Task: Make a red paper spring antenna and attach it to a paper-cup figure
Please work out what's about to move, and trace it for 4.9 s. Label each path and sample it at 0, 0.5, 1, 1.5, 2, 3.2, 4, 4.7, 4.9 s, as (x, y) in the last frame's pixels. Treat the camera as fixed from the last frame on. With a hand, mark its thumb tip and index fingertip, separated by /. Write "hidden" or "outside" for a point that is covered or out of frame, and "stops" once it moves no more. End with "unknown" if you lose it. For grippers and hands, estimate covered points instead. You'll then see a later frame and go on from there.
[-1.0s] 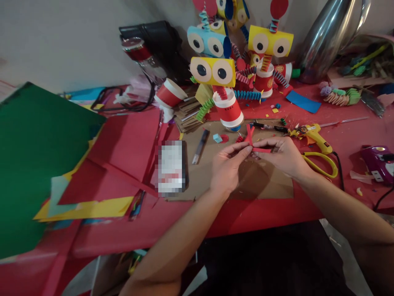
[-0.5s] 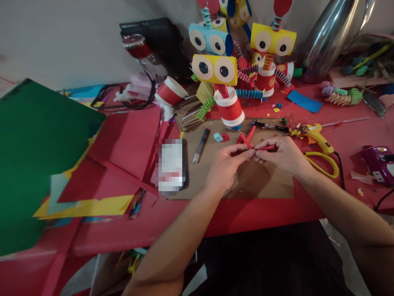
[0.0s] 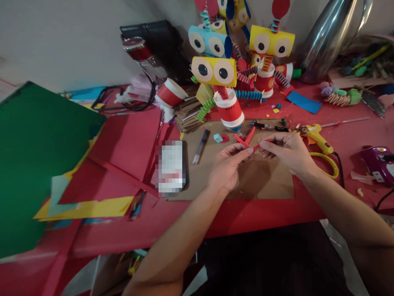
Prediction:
right hand: (255, 142)/(261, 147) (251, 152)/(252, 149) (253, 151)/(249, 154) (251, 152)/(249, 150) (249, 150)/(248, 149) (250, 152)/(250, 152) (251, 148)/(254, 149) (252, 148)/(255, 151) (250, 150)/(253, 149)

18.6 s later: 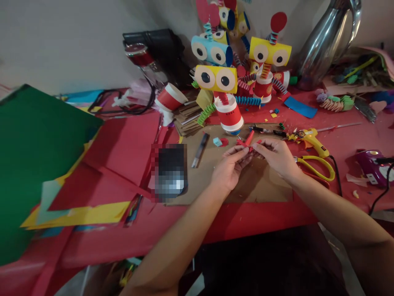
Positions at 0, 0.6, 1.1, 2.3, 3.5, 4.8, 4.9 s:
left hand: (252, 148)/(246, 149) (250, 149)/(243, 147) (251, 151)/(245, 148) (249, 149)/(243, 147) (247, 150)/(237, 148) (251, 151)/(242, 148) (251, 151)/(241, 148)
right hand: (252, 144)/(250, 151) (253, 141)/(252, 148) (251, 148)/(250, 148) (249, 150)/(249, 148) (246, 154)/(244, 149) (252, 152)/(243, 150) (251, 152)/(242, 148)

